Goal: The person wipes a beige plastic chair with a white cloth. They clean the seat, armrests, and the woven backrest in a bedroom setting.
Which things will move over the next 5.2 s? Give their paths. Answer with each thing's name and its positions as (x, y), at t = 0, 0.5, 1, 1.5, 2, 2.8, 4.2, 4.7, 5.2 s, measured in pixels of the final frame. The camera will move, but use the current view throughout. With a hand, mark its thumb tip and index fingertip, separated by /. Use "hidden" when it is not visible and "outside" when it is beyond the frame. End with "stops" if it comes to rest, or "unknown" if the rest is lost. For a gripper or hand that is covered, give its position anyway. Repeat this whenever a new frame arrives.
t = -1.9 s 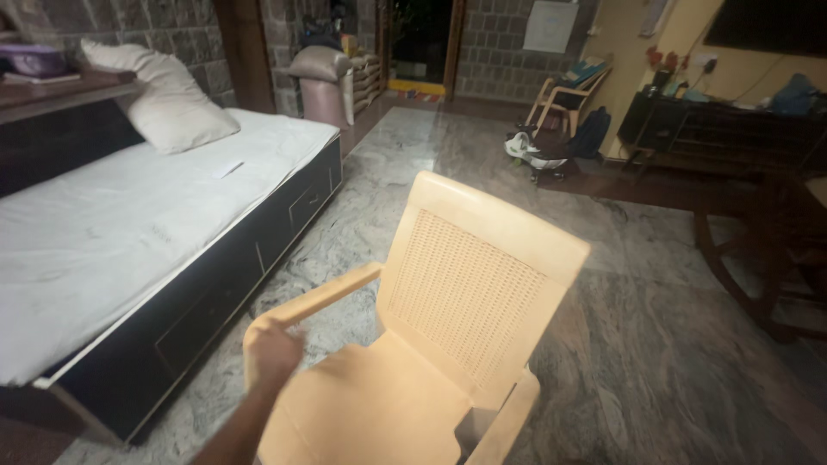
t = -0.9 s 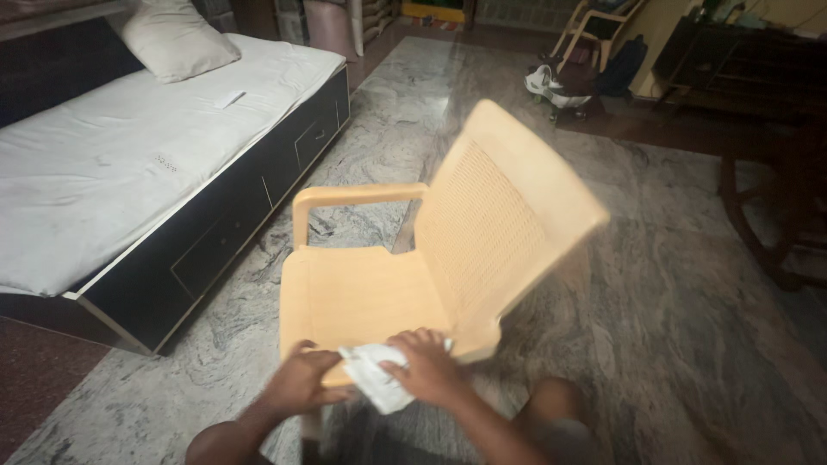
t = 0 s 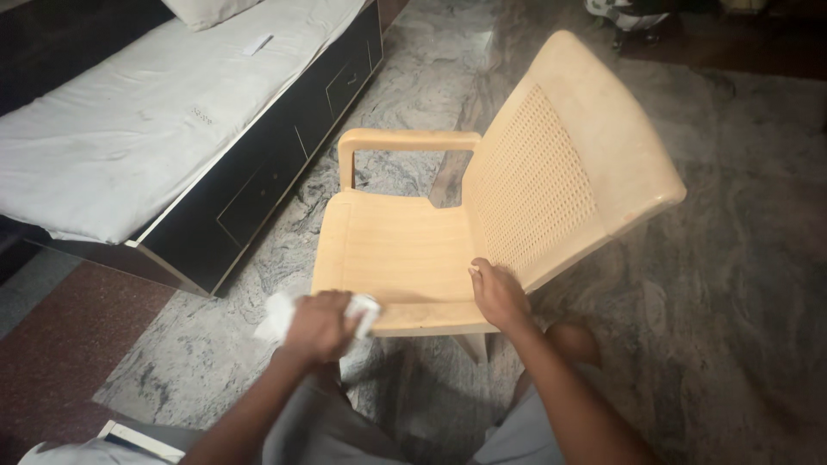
white cloth: (317, 316) (412, 323) (391, 325) (402, 331) (470, 326) (478, 317) (410, 301) (346, 304) (391, 314)
left hand: (365, 310)/(351, 296) (476, 318)/(463, 294) (385, 332)/(375, 296) (442, 313)/(427, 309) (342, 290)/(335, 287) (330, 292)/(326, 282) (406, 317)/(399, 289) (336, 324)/(326, 295) (460, 310)/(450, 289)
right hand: (473, 272)/(476, 263) (479, 273)/(480, 257) (477, 274)/(479, 261) (431, 282)/(432, 261) (475, 310)/(472, 297) (472, 324)/(468, 304) (456, 297)/(442, 286) (455, 279)/(466, 266) (467, 270)/(471, 267)

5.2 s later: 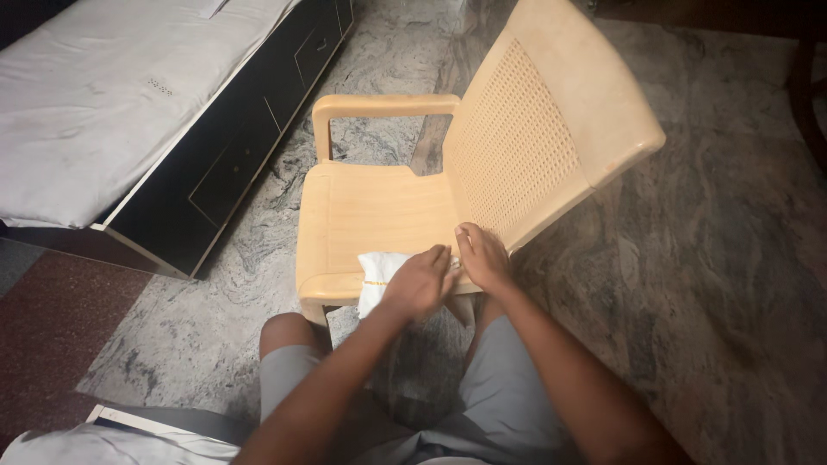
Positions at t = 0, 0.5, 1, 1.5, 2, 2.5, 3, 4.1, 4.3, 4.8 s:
white cloth: (388, 280) (370, 272) (435, 270) (358, 272) (463, 254) (475, 268) (363, 281) (351, 283) (420, 281) (412, 283)
left hand: (458, 272)/(445, 252) (367, 275)/(358, 270) (438, 278)/(426, 256) (361, 276)/(351, 274) (478, 277)/(469, 274) (319, 273)/(323, 284) (300, 272)/(315, 279) (294, 273)/(308, 282) (295, 273)/(309, 280) (331, 272)/(327, 280)
right hand: (460, 232)/(463, 228) (449, 239)/(459, 234) (458, 237)/(461, 230) (456, 235)/(463, 226) (442, 239)/(449, 224) (459, 263)/(467, 253) (313, 278)/(327, 280) (324, 316)/(321, 282) (406, 300)/(401, 268) (383, 302)/(402, 269)

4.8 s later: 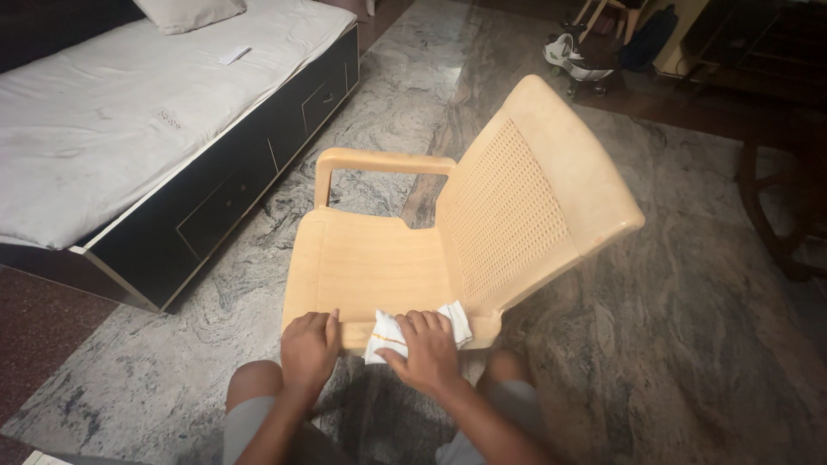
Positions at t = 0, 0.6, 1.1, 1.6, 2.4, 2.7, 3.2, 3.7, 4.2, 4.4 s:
beige plastic chair: (446, 245) (453, 256) (434, 260) (426, 270) (435, 252) (444, 246) (444, 255) (440, 249) stops
white cloth: (413, 333) (457, 345) (465, 335) (484, 289) (459, 295) (475, 151) (574, 154) (599, 151) (566, 177) (538, 203)
left hand: (337, 315)/(330, 324) (403, 385)/(368, 369) (421, 422)/(398, 394) (413, 436)/(393, 392) (460, 269)/(463, 274) (497, 183)/(493, 171) (562, 181)/(579, 152) (610, 94)/(596, 89) (533, 210)/(521, 189) (537, 228)/(522, 211)
right hand: (385, 351)/(404, 318) (445, 346)/(451, 333) (457, 327)/(465, 324) (522, 259)/(487, 255) (481, 256)/(496, 224) (624, 173)/(657, 155) (592, 177)/(596, 154) (629, 117)/(617, 115) (556, 221)/(540, 204) (554, 247)/(541, 222)

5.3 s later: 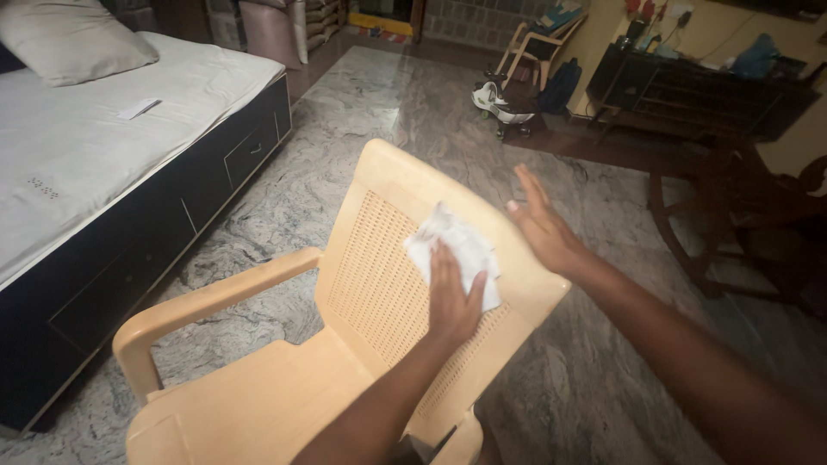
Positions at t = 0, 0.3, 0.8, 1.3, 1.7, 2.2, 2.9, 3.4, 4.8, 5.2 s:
white cloth: (452, 256) (513, 208) (397, 237) (400, 312) (399, 308) (409, 297) (430, 254) (418, 223) (441, 267) (423, 284)
left hand: (484, 273)/(445, 243) (539, 246)/(549, 207) (419, 261)/(400, 232) (411, 341)/(400, 316) (414, 333)/(411, 311) (416, 298)/(399, 272) (443, 260)/(425, 236) (434, 231)/(405, 223) (451, 284)/(444, 270) (423, 303)/(419, 295)
right hand: (510, 210)/(516, 171) (496, 228)/(506, 181) (472, 323)/(469, 268) (424, 443)/(411, 411) (421, 396)/(414, 373) (429, 403)/(422, 382) (428, 395)/(420, 378) (426, 390)/(419, 373) (423, 381)/(421, 364) (422, 380)/(424, 375)

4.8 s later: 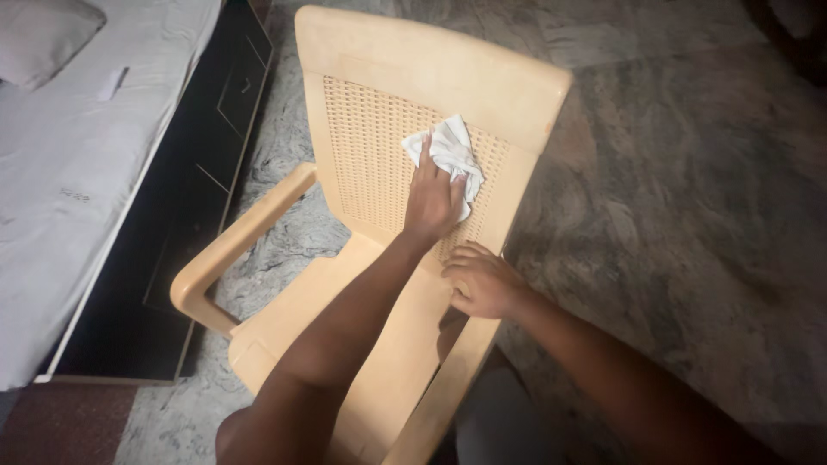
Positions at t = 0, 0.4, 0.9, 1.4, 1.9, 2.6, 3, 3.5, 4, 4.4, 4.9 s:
beige plastic chair: (394, 252) (384, 257) (389, 276) (385, 286) (405, 274) (419, 254) stops
white cloth: (446, 160) (423, 192) (283, 346) (296, 356) (294, 361) (393, 268) (501, 122) (345, 145) (492, 145) (301, 136) (508, 124)
left hand: (462, 178)/(451, 163) (428, 215)/(422, 205) (292, 367)/(287, 355) (301, 375)/(290, 375) (301, 385)/(294, 369) (366, 270)/(370, 240) (286, 190)/(238, 182) (328, 213)/(290, 187) (335, 214)/(317, 182) (330, 213)/(302, 183) (329, 212)/(309, 183)
right hand: (454, 293)/(448, 276) (452, 293)/(453, 287) outside/(405, 460) outside/(504, 459) (550, 434)/(559, 414) (400, 275)/(400, 252) (452, 155)/(479, 129) (307, 179)/(308, 130) (462, 159)/(479, 132) (299, 165)/(272, 140) (468, 134)/(497, 108)

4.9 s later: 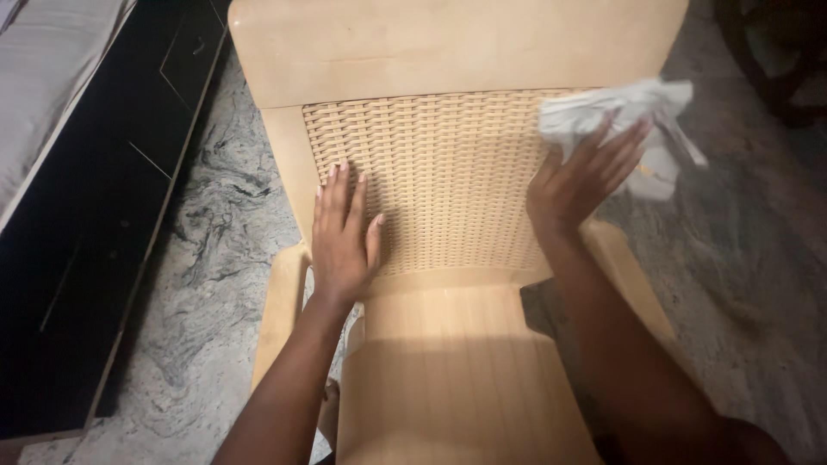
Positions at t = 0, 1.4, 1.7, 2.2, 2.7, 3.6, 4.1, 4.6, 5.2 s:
white cloth: (620, 132) (377, 146) (456, 166) (496, 205) (443, 309) (322, 266) (356, 134) (541, 124) (323, 138)
left hand: (378, 215)/(361, 174) (372, 207)/(343, 167) (372, 209)/(349, 170) (354, 204)/(353, 190) (364, 206)/(365, 196) (329, 305)/(287, 259) (379, 165)/(388, 106) (576, 208)/(572, 112) (357, 180)/(358, 113)
right hand: (556, 138)/(613, 111) (352, 205)/(346, 162) (441, 205)/(430, 179) (461, 231)/(477, 201) (434, 355)/(432, 321) (543, 278)/(550, 221) (547, 236)/(547, 175) (548, 225)/(573, 152) (541, 245)/(529, 178)

